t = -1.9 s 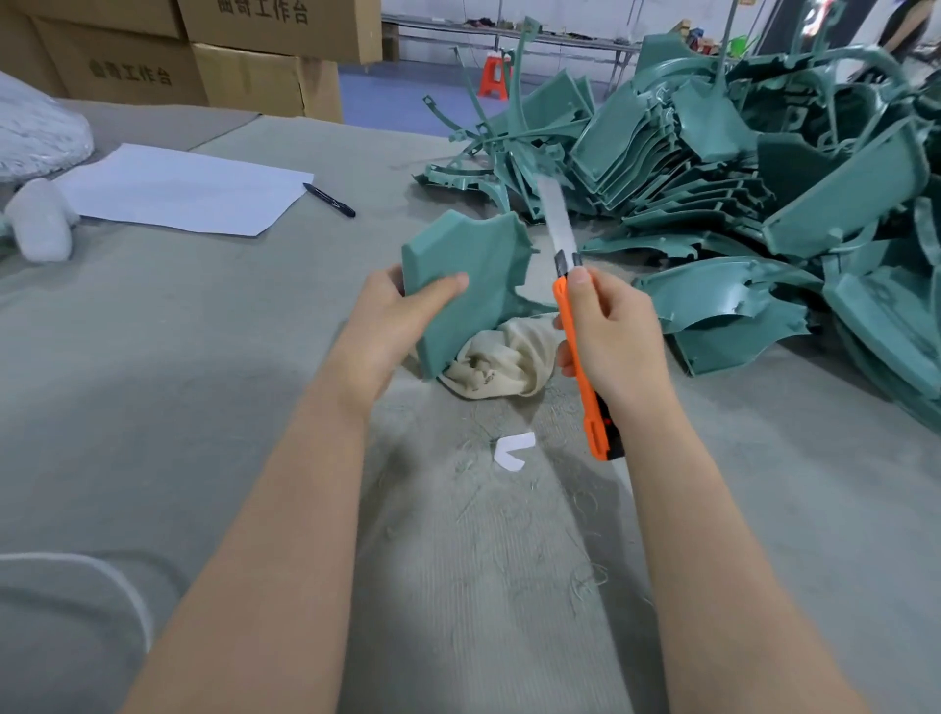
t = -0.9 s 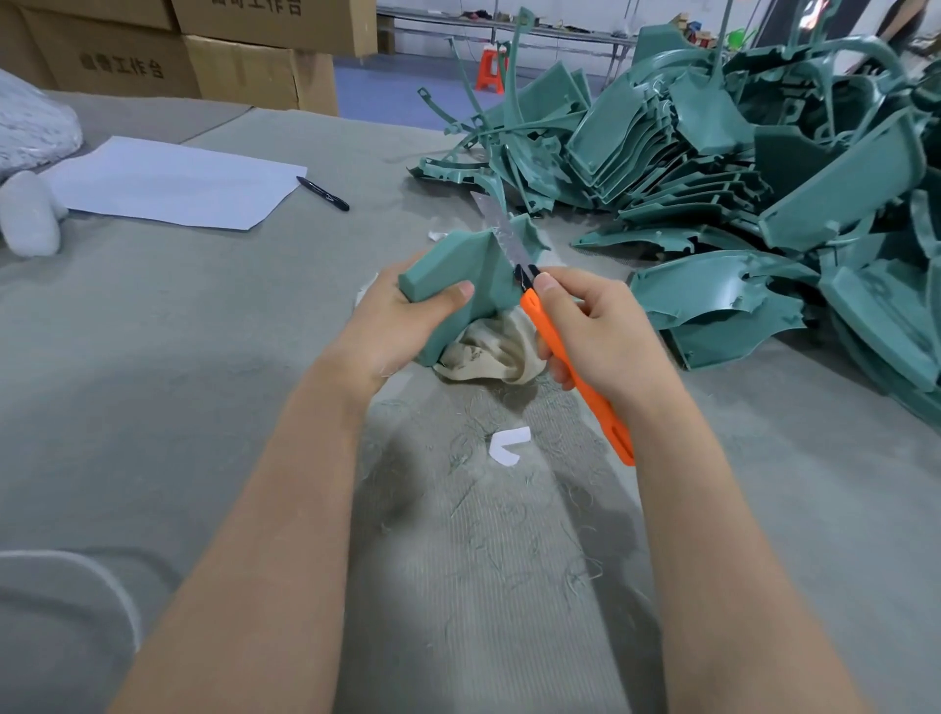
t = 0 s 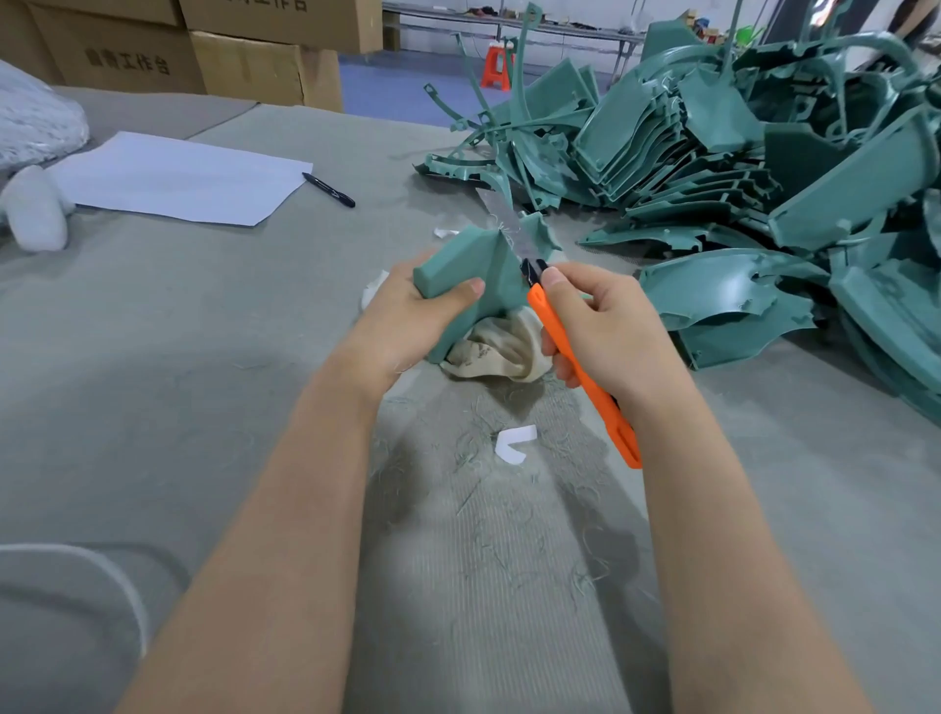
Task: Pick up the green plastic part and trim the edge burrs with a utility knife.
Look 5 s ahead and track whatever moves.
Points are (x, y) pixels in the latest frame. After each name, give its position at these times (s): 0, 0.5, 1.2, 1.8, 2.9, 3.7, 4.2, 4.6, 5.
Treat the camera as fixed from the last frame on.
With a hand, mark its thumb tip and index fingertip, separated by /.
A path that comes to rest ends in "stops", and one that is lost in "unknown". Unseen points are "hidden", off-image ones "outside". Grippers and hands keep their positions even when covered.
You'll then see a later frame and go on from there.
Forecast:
green plastic part: (479, 265) (477, 267) (477, 267) (472, 245) (379, 208) (319, 318) stops
orange utility knife: (566, 339) (562, 342) (562, 338) (606, 328) (568, 337) (537, 335) (549, 343) (541, 346) (569, 356)
left hand: (478, 277)/(481, 262) (480, 279)/(486, 256) (483, 282)/(486, 258) (459, 255)/(455, 233) (340, 205)/(314, 189) (518, 261)/(510, 292) (395, 272)/(417, 279) (484, 249)/(452, 248) (286, 241)/(300, 255)
right hand: (546, 269)/(518, 286) (536, 278)/(504, 301) (539, 279)/(500, 294) (586, 281)/(568, 280) (549, 298)/(529, 304) (513, 327)/(499, 288) (522, 329)/(506, 308) (514, 335)/(492, 315) (547, 350)/(514, 331)

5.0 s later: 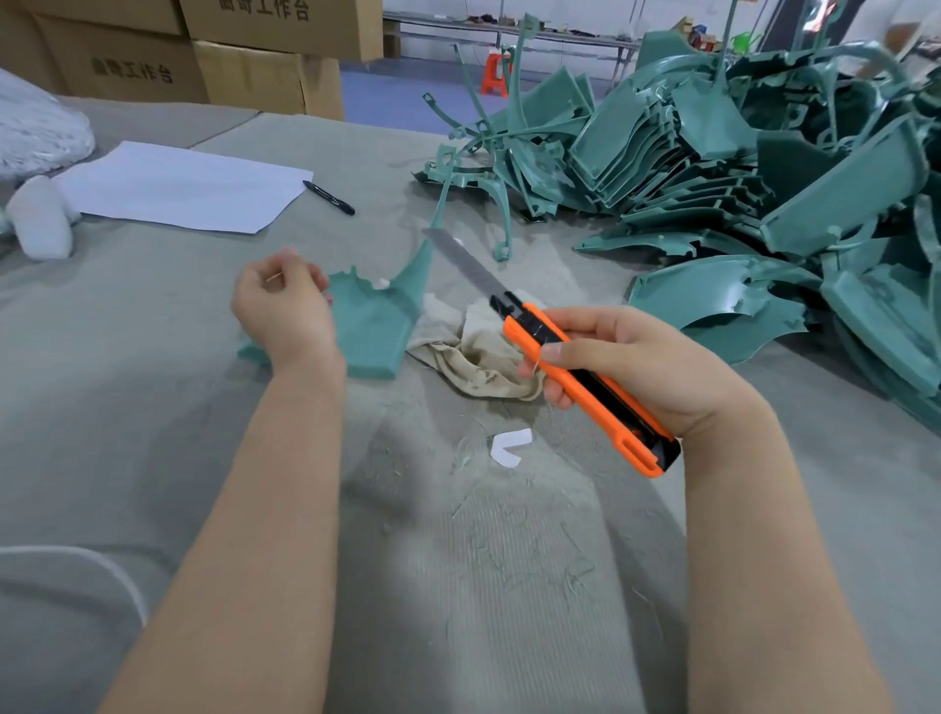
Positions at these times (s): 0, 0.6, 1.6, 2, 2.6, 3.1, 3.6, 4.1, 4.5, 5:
green plastic part: (365, 324) (364, 320) (491, 261) (476, 264) (481, 267) (480, 268) (485, 263) (483, 268) (487, 259) (475, 238)
orange utility knife: (562, 361) (568, 344) (577, 316) (571, 333) (560, 330) (540, 328) (557, 306) (548, 314) (569, 311) (511, 304)
left hand: (286, 249)/(299, 263) (352, 326)/(280, 309) (475, 282)/(476, 271) (447, 299)/(450, 283) (463, 263)/(470, 251) (467, 269)/(480, 261) (467, 269)/(478, 257) (470, 267)/(481, 254) (468, 263)/(478, 251) (442, 261)/(451, 245)
right hand: (540, 355)/(509, 336) (545, 314)/(534, 302) (559, 263)/(560, 240) (548, 279)/(538, 284) (542, 261)/(526, 293) (516, 281)/(508, 310) (538, 265)/(531, 294) (532, 276)/(521, 295) (554, 254)/(533, 278) (483, 312)/(469, 265)

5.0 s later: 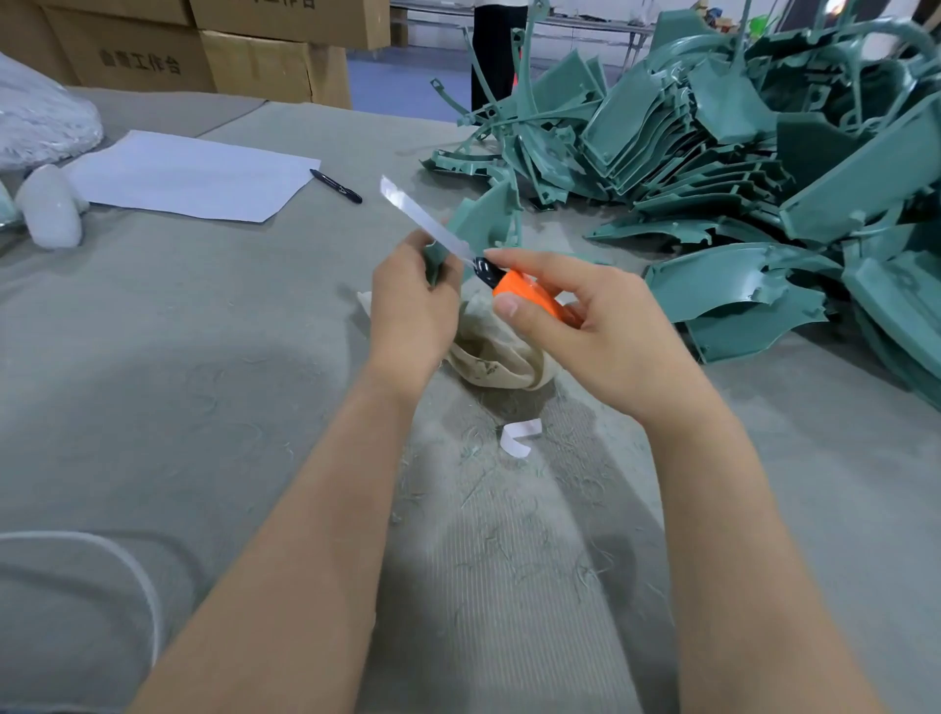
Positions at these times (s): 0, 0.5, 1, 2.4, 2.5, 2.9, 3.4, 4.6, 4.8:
green plastic part: (485, 224) (489, 230) (489, 231) (491, 244) (494, 245) (499, 245) (506, 256) (494, 263) (490, 261)
orange utility knife: (522, 291) (544, 282) (542, 293) (565, 287) (581, 278) (618, 313) (601, 329) (588, 361) (577, 361)
left hand: (451, 249)/(460, 232) (460, 249)/(465, 245) (458, 253)/(467, 243) (468, 249)/(470, 236) (475, 255)/(483, 234) (477, 258)/(490, 237) (475, 289)/(503, 262) (458, 295)/(488, 263) (457, 291)/(481, 265)
right hand: (494, 300)/(479, 251) (507, 289)/(506, 239) (511, 298)/(501, 260) (536, 286)/(526, 247) (552, 275)/(545, 237) (618, 245)/(585, 267) (615, 251)/(589, 306) (561, 290)/(548, 350) (553, 294)/(537, 354)

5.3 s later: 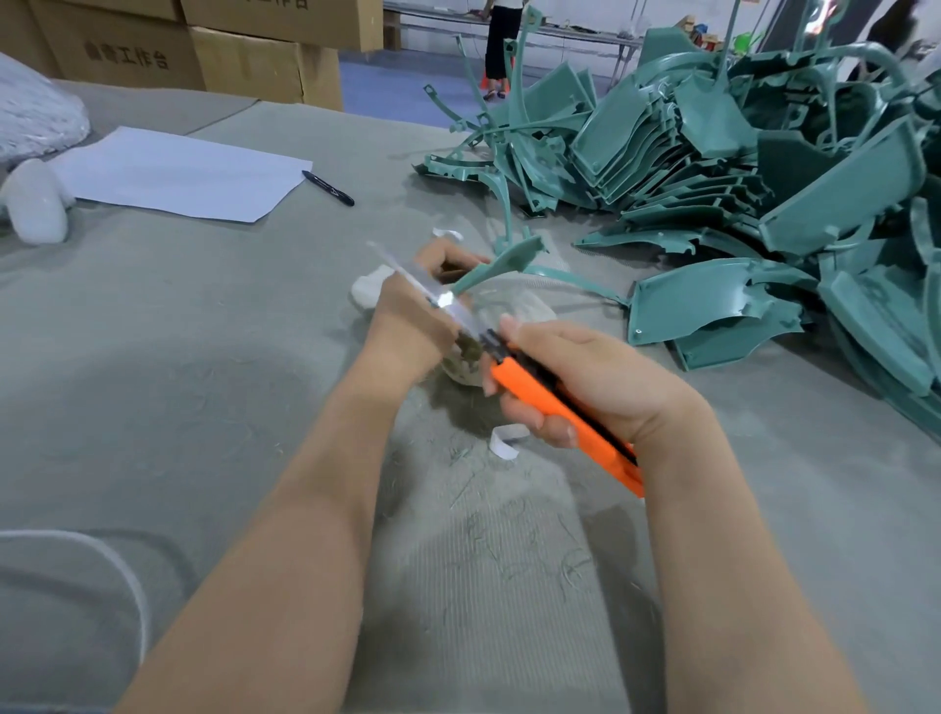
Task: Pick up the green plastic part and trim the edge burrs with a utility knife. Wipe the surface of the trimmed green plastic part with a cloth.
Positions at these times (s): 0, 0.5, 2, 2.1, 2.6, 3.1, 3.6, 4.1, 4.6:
green plastic part: (500, 264) (487, 245) (488, 248) (490, 247) (491, 253) (482, 259) (397, 205) (362, 208) (421, 209)
orange utility knife: (529, 386) (588, 337) (512, 350) (522, 343) (506, 359) (547, 344) (615, 413) stops
beige cloth: (473, 353) (473, 353) (473, 353) (473, 353) (473, 353) (473, 353) (473, 353) (463, 325) (666, 203)
left hand: (460, 297)/(479, 273) (469, 256)/(478, 241) (460, 273)/(463, 261) (460, 272)/(462, 254) (469, 268)/(470, 251) (468, 260)/(477, 252) (394, 221)/(389, 212) (358, 224)/(367, 221) (433, 229)/(429, 213)
right hand: (498, 319)/(487, 386) (563, 261)/(540, 311) (481, 297)/(497, 348) (493, 292)/(506, 344) (467, 317)/(489, 363) (510, 275)/(511, 326) (586, 342)/(613, 363) (443, 349)/(488, 282) (704, 167)/(673, 195)

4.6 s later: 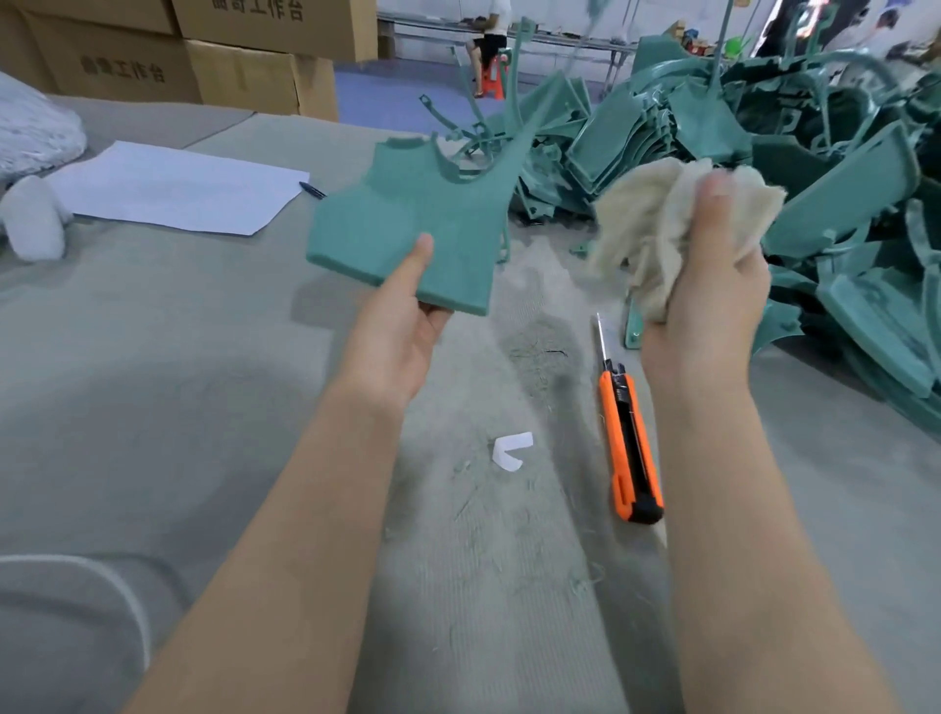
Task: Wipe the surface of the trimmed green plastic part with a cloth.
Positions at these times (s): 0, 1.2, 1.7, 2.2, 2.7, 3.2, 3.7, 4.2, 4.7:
green plastic part: (419, 221) (418, 204) (403, 188) (492, 225) (478, 292) (514, 399) (504, 432) (478, 476) (476, 475)
beige cloth: (669, 221) (552, 211) (437, 208) (610, 194) (619, 232) (644, 267) (607, 263) (658, 275) (641, 245)
left hand: (431, 242)/(427, 225) (441, 233)/(450, 223) (400, 214)/(471, 213) (482, 236)/(511, 233) (436, 282)/(443, 279) (481, 289)/(464, 304) (565, 316)/(530, 360) (564, 399)/(515, 422) (557, 394)/(511, 416)
right hand: (702, 177)/(671, 205) (539, 178)/(568, 130) (430, 253)/(442, 203) (589, 192)/(616, 183) (594, 234)/(590, 222) (676, 229)/(629, 252) (609, 223)/(579, 254) (655, 234)/(638, 263) (616, 238)/(611, 229)

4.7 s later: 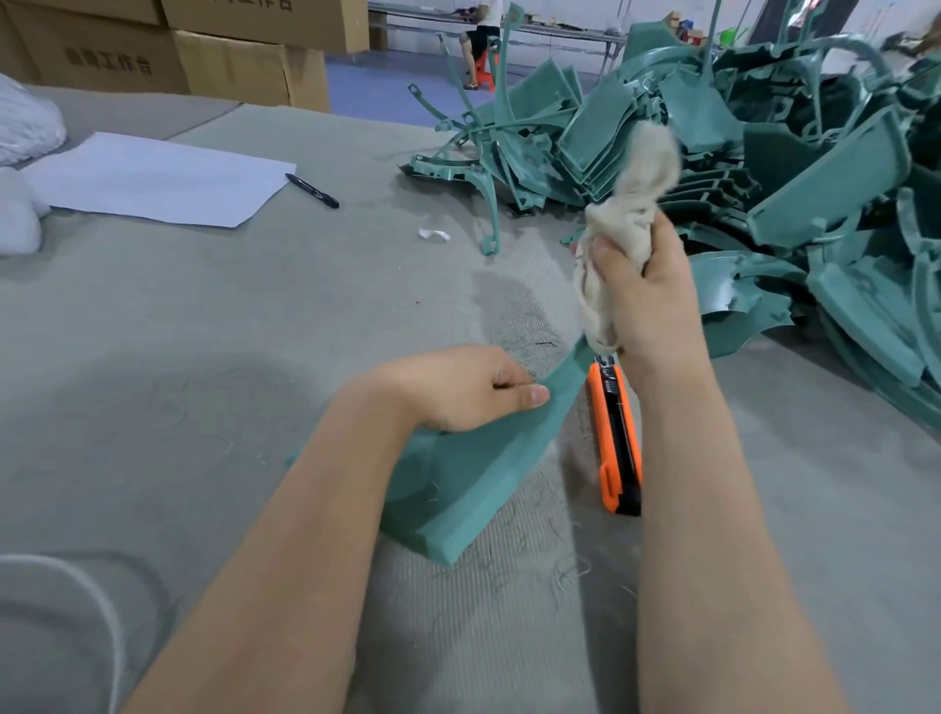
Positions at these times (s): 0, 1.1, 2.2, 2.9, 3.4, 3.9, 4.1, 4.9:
green plastic part: (463, 468) (462, 468) (453, 474) (451, 479) (447, 484) (451, 476) (447, 476) (420, 456)
beige cloth: (622, 228) (662, 270) (605, 249) (596, 258) (601, 263) (665, 255) (644, 231) (618, 267)
left hand: (544, 385)/(498, 408) (547, 396)/(501, 419) (538, 392)/(491, 412) (541, 398)/(491, 421) (541, 406)/(488, 422) (545, 404)/(501, 429) (542, 399)/(490, 423) (515, 395)/(464, 408)
right hand: (603, 226)/(598, 216) (662, 231)/(625, 226) (613, 227)/(595, 213) (616, 210)/(576, 253) (628, 208)/(592, 239) (671, 251)/(673, 225) (652, 224)/(651, 187) (645, 223)/(617, 234)

